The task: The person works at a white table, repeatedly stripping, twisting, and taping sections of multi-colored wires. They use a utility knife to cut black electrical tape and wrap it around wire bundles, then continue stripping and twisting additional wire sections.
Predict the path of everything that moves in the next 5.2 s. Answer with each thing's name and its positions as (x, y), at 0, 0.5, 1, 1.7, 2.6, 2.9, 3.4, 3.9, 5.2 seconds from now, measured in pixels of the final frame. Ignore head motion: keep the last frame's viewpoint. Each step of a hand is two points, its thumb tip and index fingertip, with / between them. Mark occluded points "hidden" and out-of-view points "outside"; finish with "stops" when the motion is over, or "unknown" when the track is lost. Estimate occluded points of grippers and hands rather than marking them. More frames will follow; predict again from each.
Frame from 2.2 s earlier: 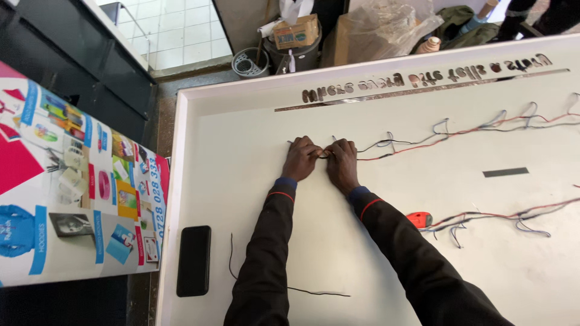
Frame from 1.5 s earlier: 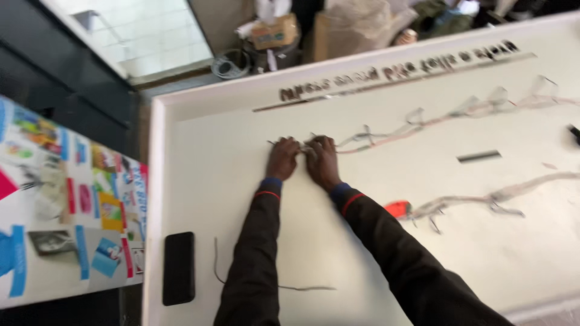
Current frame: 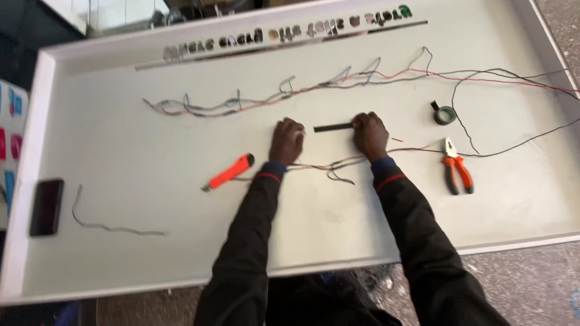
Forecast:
strip of black electrical tape: (334, 127) (334, 127) (334, 127) (331, 124) (310, 128) (310, 124) (307, 114) (311, 121) (304, 113)
left hand: (304, 133)/(303, 130) (301, 129)/(300, 129) (300, 132)/(300, 131) (303, 128)/(303, 127) (306, 125)/(306, 123) (305, 122)/(305, 116) (300, 109)/(305, 96) (284, 97)/(285, 91) (278, 90)/(281, 87)
right hand: (355, 124)/(354, 124) (354, 121)/(353, 120) (355, 127)/(354, 122) (349, 123)/(350, 123) (313, 125)/(307, 122) (314, 118)/(316, 103) (306, 112)/(306, 115) (307, 114)/(307, 118) (300, 103)/(300, 107)

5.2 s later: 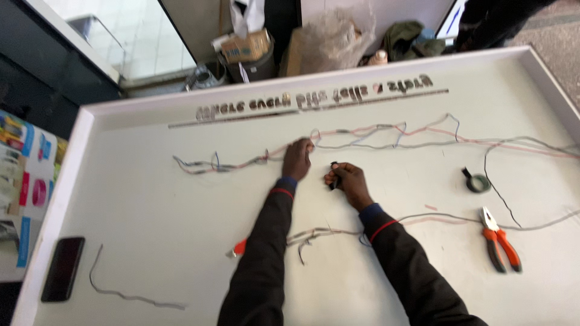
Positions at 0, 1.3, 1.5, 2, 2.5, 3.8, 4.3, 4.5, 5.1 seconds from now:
strip of black electrical tape: (335, 175) (322, 161) (322, 161) (323, 142) (324, 143) hidden (327, 144) stops
left hand: (308, 149)/(311, 147) (313, 143)/(317, 145) (313, 145)/(317, 146) (316, 149)/(318, 151) (316, 150)/(322, 143) (315, 150)/(319, 149) (316, 154)/(322, 152) (317, 153)/(324, 149) (318, 156)/(324, 155)
right hand: (332, 165)/(330, 168) (327, 158)/(328, 152) (332, 152)/(322, 146) (329, 139)/(323, 137) (329, 141)/(325, 138) (318, 158)/(316, 155) (331, 141)/(329, 145) (334, 141)/(331, 144) (330, 158)/(326, 147)

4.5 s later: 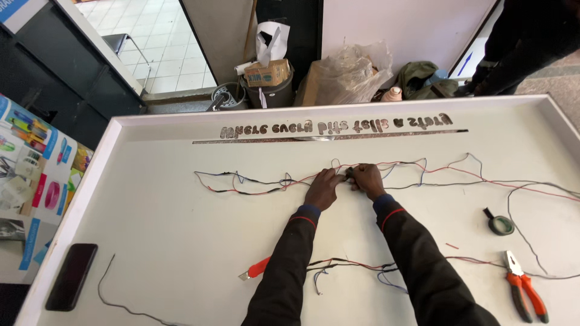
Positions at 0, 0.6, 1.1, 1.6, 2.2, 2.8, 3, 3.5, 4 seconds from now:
strip of black electrical tape: (350, 173) (352, 177) (341, 183) (345, 176) (348, 178) (341, 186) (339, 182) (345, 179) (346, 178)
right hand: (353, 172)/(349, 175) (350, 190)/(346, 178) (344, 186)/(341, 182) (349, 173)/(347, 175) (352, 176)/(360, 167) (353, 193)/(343, 173) (345, 187)/(339, 179) (346, 173)/(346, 175) (348, 169)/(354, 167)

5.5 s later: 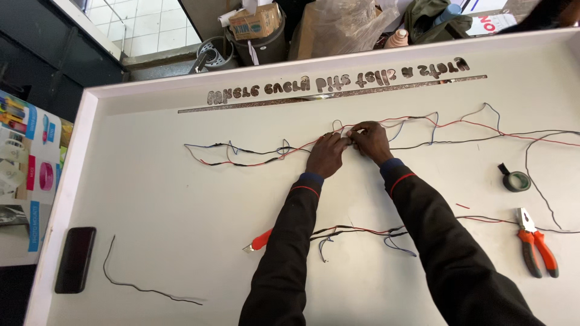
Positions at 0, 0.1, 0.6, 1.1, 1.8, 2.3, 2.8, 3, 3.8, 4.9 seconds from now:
strip of black electrical tape: (351, 139) (352, 138) (348, 144) (346, 139) (349, 148) (350, 151) (346, 149) hidden hidden hidden
right hand: (350, 133)/(350, 130) (350, 132)/(357, 116) (358, 147)/(351, 134) (348, 135)/(349, 137) (351, 141)/(350, 136) (352, 144)/(352, 150) (350, 154)/(346, 146) (349, 153)/(345, 149) (348, 145)/(345, 147) (350, 148)/(350, 154)

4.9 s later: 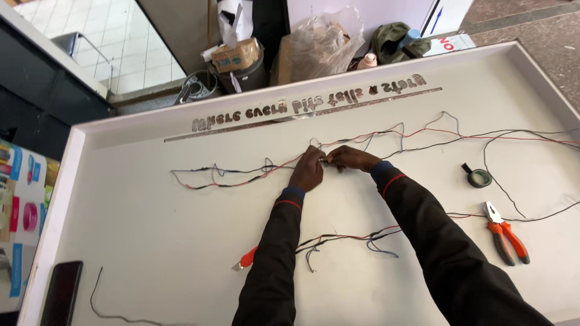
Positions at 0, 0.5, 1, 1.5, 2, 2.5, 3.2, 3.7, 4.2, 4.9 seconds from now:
roll of black electrical tape: (479, 177) (479, 177) (479, 177) (479, 177) (479, 177) (478, 182) (473, 183) (476, 193) (461, 185) (473, 194)
left hand: (318, 163)/(325, 158) (326, 158)/(325, 161) (324, 160)/(325, 161) (328, 159)/(325, 162) (332, 161)/(329, 158) (316, 161)/(323, 152) (456, 185)/(447, 176) (468, 177)/(470, 179) (435, 175)/(438, 180) (398, 180)/(400, 186)
right hand: (329, 161)/(330, 167) (332, 161)/(329, 166) (343, 166)/(340, 155) (364, 178)/(361, 174) (417, 207)/(412, 203) (465, 199)/(479, 179) (492, 197)/(492, 192) (514, 206)/(511, 201) (461, 189)/(464, 186) (461, 198)/(469, 198)

